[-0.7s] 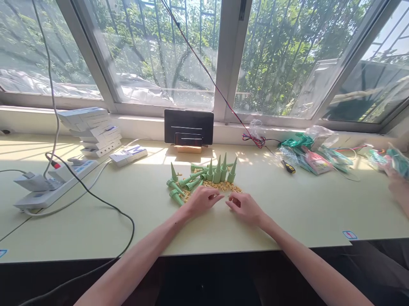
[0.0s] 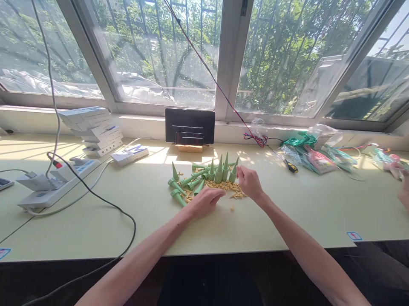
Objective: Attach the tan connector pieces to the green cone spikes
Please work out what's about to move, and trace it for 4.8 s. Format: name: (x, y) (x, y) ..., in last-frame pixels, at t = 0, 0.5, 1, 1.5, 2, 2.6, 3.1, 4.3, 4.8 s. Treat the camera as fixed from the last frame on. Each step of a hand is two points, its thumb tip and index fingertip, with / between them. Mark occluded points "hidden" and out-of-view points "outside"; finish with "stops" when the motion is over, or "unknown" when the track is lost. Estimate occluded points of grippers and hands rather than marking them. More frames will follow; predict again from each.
green cone spike: (226, 165) (226, 165) (226, 165) (226, 164) (228, 157) (237, 152) (227, 181) (210, 171) (211, 171)
left hand: (222, 194)/(223, 201) (229, 209)/(227, 208) (229, 208)/(226, 209) (228, 207)/(225, 209) (229, 208)/(224, 210) (226, 198)/(220, 207) (222, 195)/(225, 183) (216, 180)/(212, 175) (216, 181)/(212, 174)
right hand: (238, 167)/(240, 179) (239, 165)/(239, 164) (232, 168)/(237, 164) (224, 168)/(226, 166) (225, 162)/(227, 160) (234, 158)/(234, 157) (225, 186)/(227, 188) (221, 195)/(223, 200) (219, 195)/(214, 194)

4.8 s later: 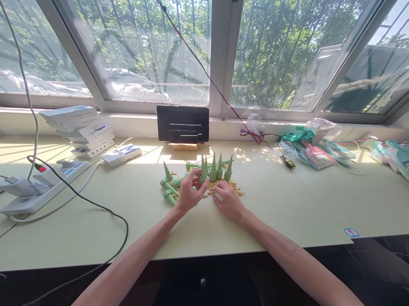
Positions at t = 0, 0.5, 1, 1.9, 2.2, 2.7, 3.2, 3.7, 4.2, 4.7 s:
green cone spike: (203, 171) (207, 173) (210, 175) (214, 175) stops
left hand: (210, 180)/(206, 174) (212, 183)/(209, 177) (214, 185)/(210, 177) (217, 187)/(214, 178) (218, 187)/(213, 177) (217, 186)/(214, 177) (218, 188)/(216, 178) (217, 187)/(214, 177) stops
right hand: (214, 194)/(208, 194) (212, 196)/(209, 201) (217, 188)/(214, 191) (222, 183)/(225, 179) (221, 184)/(223, 180) (222, 184)/(223, 179) (222, 184)/(223, 181) (221, 184)/(225, 179) stops

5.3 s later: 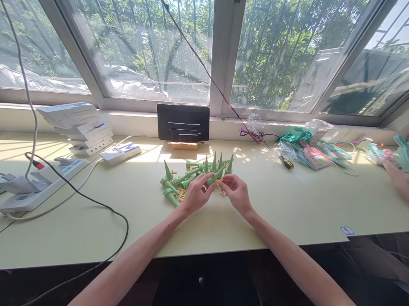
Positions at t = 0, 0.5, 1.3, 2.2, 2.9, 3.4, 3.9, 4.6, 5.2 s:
right hand: (219, 183)/(222, 180) (218, 182)/(219, 186) (216, 184)/(216, 189) (215, 186)/(214, 191) (217, 185)/(214, 190) (217, 185)/(215, 191) (216, 188)/(215, 191) (217, 185)/(215, 191) (216, 188)/(212, 193)

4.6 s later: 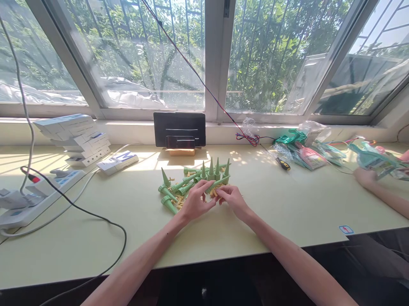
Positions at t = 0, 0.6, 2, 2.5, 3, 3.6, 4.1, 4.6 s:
right hand: (215, 190)/(213, 196) (214, 193)/(211, 199) (214, 192)/(212, 199) (214, 189)/(211, 197) (214, 190)/(211, 198) (215, 190)/(211, 198) (214, 191)/(211, 198) (215, 192)/(219, 204)

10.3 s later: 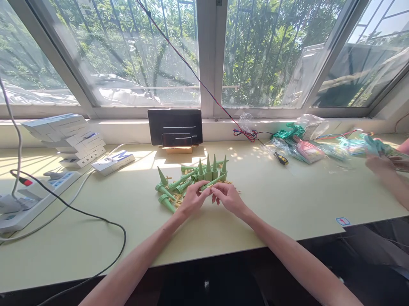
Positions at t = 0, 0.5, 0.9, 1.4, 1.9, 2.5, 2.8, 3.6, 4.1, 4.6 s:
green cone spike: (213, 183) (213, 184) (214, 184) (214, 183) (210, 182) (206, 196) stops
left hand: (211, 187)/(212, 185) (211, 189)/(214, 187) (212, 189)/(214, 188) (212, 188)/(213, 187) (213, 188)/(211, 181) (214, 200)/(212, 189) (215, 203)/(214, 193) (210, 187)/(210, 187) (213, 195)/(215, 192) (214, 194)/(215, 191)
right hand: (212, 188)/(208, 194) (212, 189)/(209, 197) (212, 189)/(210, 197) (212, 189)/(210, 196) (228, 175)/(226, 178) (225, 181)/(223, 183) (219, 189)/(219, 191) (219, 191)/(219, 195) (215, 188)/(215, 187) (215, 187)/(212, 189)

